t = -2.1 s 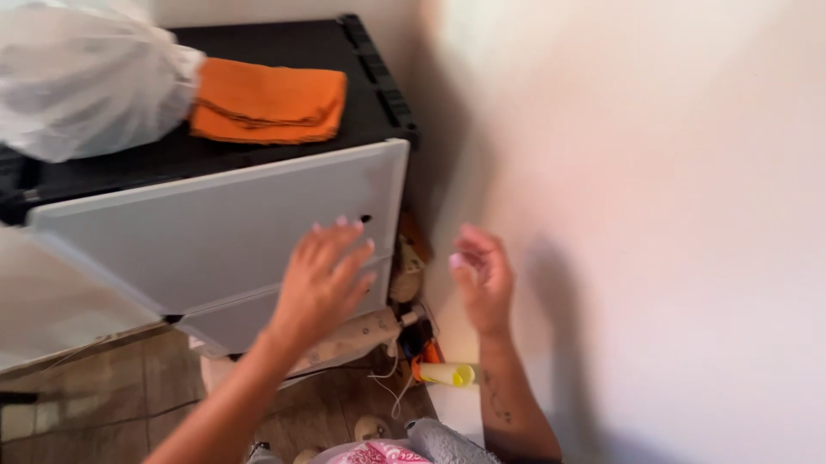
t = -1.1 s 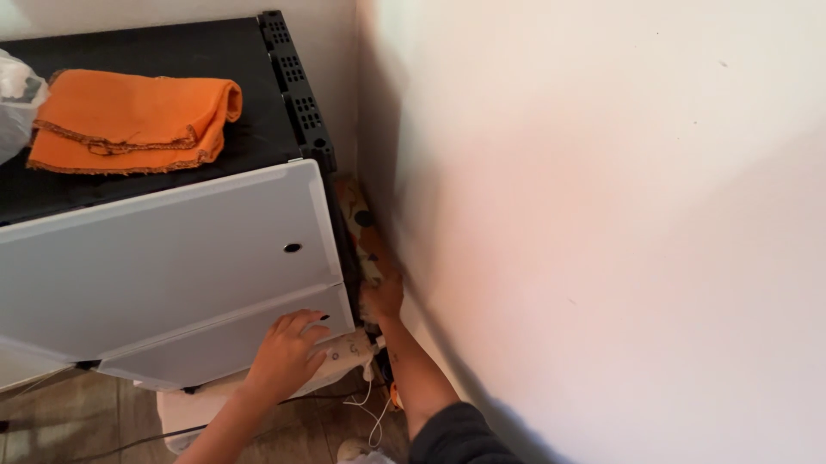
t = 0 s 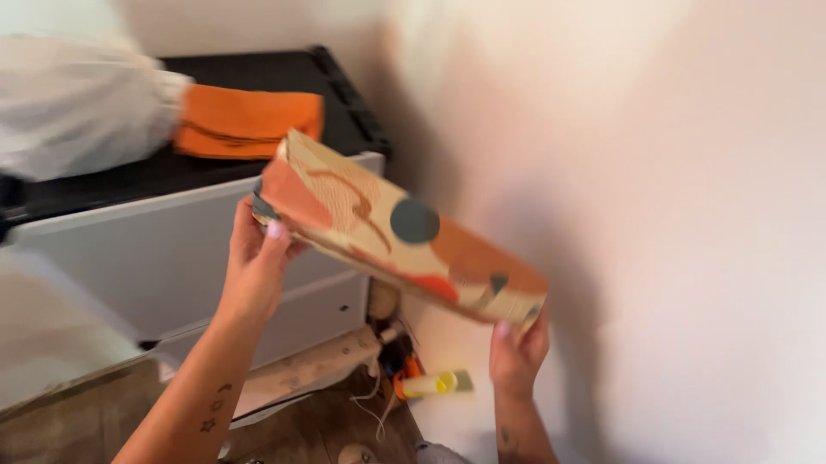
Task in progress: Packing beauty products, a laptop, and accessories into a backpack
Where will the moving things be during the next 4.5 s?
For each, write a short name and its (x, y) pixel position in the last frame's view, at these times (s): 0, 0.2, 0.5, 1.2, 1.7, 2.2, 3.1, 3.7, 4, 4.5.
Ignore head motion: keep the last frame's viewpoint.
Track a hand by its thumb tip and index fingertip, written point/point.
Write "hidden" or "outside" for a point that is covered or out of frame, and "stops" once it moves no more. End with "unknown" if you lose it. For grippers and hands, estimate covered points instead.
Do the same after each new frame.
patterned paper bag: (400, 235) (303, 131) outside (258, 11) (245, 42) (232, 55) stops
clear bag of straw filler: (382, 299) (382, 299) (382, 299) (382, 299) (382, 299) (382, 299) (382, 299) (382, 299) (377, 269) (384, 280)
left hand: (277, 221)/(281, 203) (144, 160)/(122, 134) outside (128, 26)/(152, 34) (204, 77)/(167, 54) (262, 117)/(235, 93) (353, 349)/(358, 329) (374, 329)/(374, 307) (361, 336)/(360, 318) (360, 340)/(360, 320)
right hand: (503, 321)/(527, 286) (459, 190)/(477, 151) (345, 37)/outside (352, 39)/(372, 23) (339, 62)/(349, 39) (354, 93)/(353, 49) (406, 332)/(409, 316) (383, 311)/(383, 303) (368, 299)/(389, 280) (388, 296)/(390, 296)

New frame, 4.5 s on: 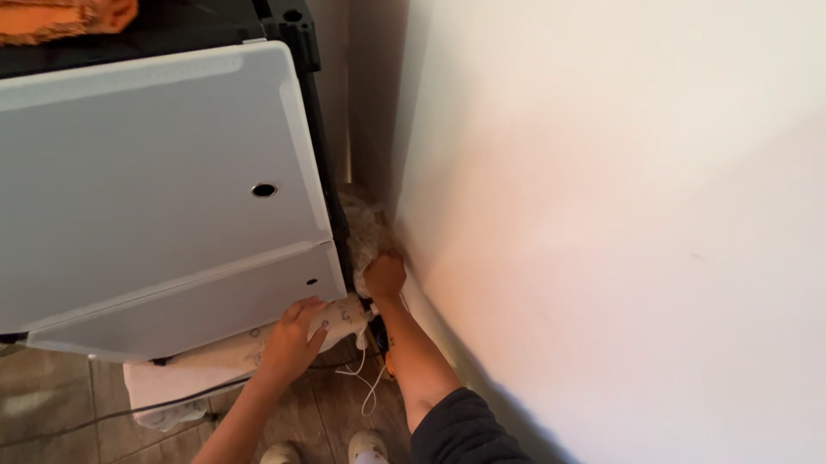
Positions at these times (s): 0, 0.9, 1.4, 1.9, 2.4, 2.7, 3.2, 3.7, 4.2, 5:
clear bag of straw filler: (369, 245) (355, 398) (264, 444) outside outside outside outside hidden hidden hidden
left hand: (324, 326)/(325, 301) (316, 380)/(303, 345) (246, 388)/(235, 349) (101, 410)/(77, 392) (54, 344)/outside outside outside unknown
right hand: (375, 264)/(378, 264) (375, 392)/(385, 396) (304, 451)/(314, 455) outside/(288, 380) outside/(266, 346) outside/(275, 335) (138, 390)/(115, 305) outside outside outside

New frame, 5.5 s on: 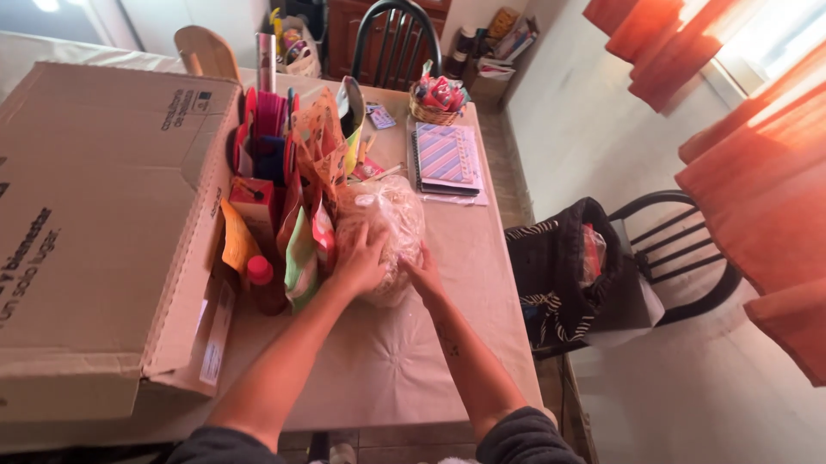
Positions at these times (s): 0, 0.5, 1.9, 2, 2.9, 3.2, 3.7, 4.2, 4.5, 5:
white knotted plastic bag: outside outside outside outside outside outside outside outside outside (543, 408)
left hand: (387, 266)/(387, 232) (386, 279)/(379, 231) outside outside outside outside outside outside outside (507, 413)/(492, 363)
right hand: (387, 254)/(413, 235) (402, 245)/(430, 244) outside/(627, 463) outside outside unknown

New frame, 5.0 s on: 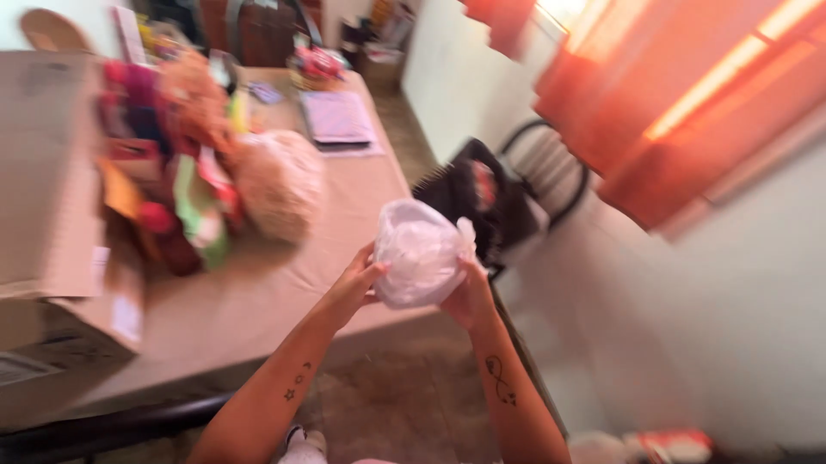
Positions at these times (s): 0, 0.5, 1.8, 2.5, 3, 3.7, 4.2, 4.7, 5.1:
patterned paper bag: outside outside outside outside outside outside outside outside (596, 289)
white knotted plastic bag: (419, 253) (279, 275) hidden hidden hidden hidden hidden hidden (248, 292)
folded orange cloth: outside outside outside outside outside outside outside outside (751, 388)
left hand: (390, 259)/(380, 238) (264, 305)/(244, 272) (624, 437)/(637, 415) outside outside outside outside (769, 301)/(725, 300) (508, 250)/(491, 256)
right hand: (454, 241)/(432, 229) (298, 265)/(303, 265) (660, 431)/(655, 417) outside outside outside outside outside (773, 395)/(799, 409)

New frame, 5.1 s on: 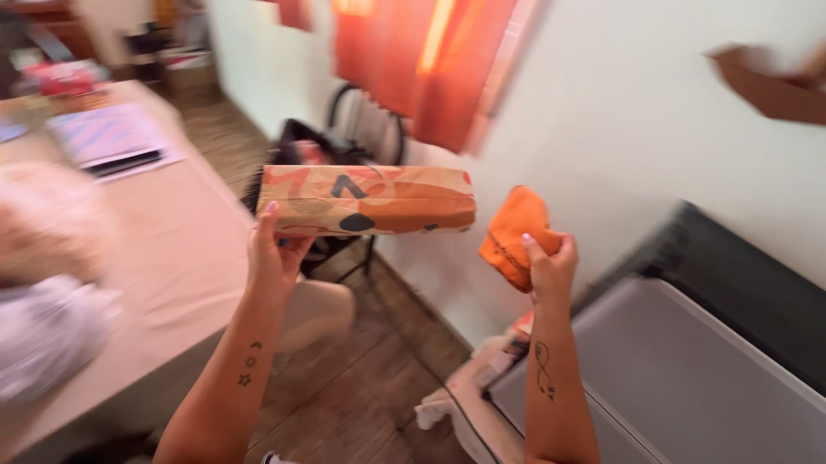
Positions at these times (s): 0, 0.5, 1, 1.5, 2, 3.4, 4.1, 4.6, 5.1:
patterned paper bag: (365, 201) (184, 242) (65, 277) outside outside stops
folded orange cloth: (519, 237) (298, 246) (201, 223) outside (36, 229) (50, 301) stops
left hand: (273, 193)/(275, 207) (46, 258)/(50, 271) outside outside outside (90, 297)/(113, 293) (85, 322)/(105, 313) outside outside
right hand: (524, 234)/(543, 237) (274, 234)/(291, 239) (170, 218)/(184, 219) outside (19, 234)/(29, 207) (145, 299)/(140, 282) (138, 323)/(135, 312) outside outside

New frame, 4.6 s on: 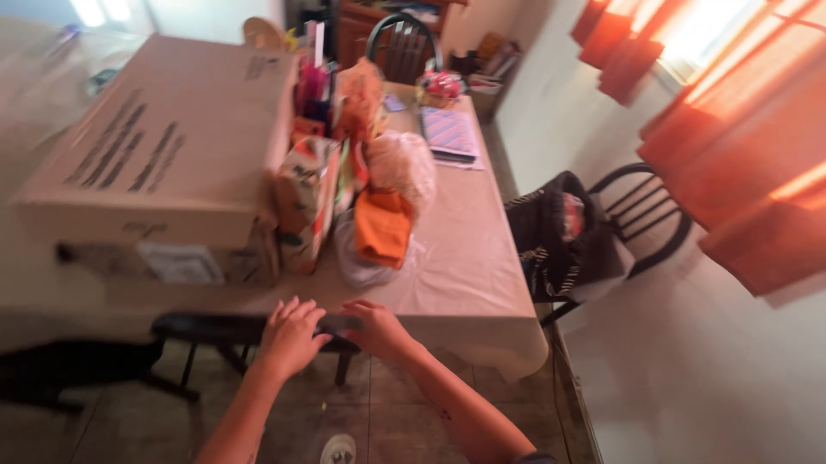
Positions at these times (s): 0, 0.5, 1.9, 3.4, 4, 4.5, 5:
black spindle-back chair: (256, 331) (249, 335) outside (375, 421) hidden hidden hidden
left hand: (328, 337)/(324, 312) (224, 338)/(234, 317) outside (558, 442)/(559, 428) (580, 304)/(578, 296) (570, 253)/(561, 248) (531, 227)/(521, 234)
right hand: (343, 332)/(339, 313) (300, 354)/(302, 325) outside (601, 448)/(604, 437) (616, 311)/(617, 307) (584, 255)/(591, 253) (571, 241)/(569, 250)

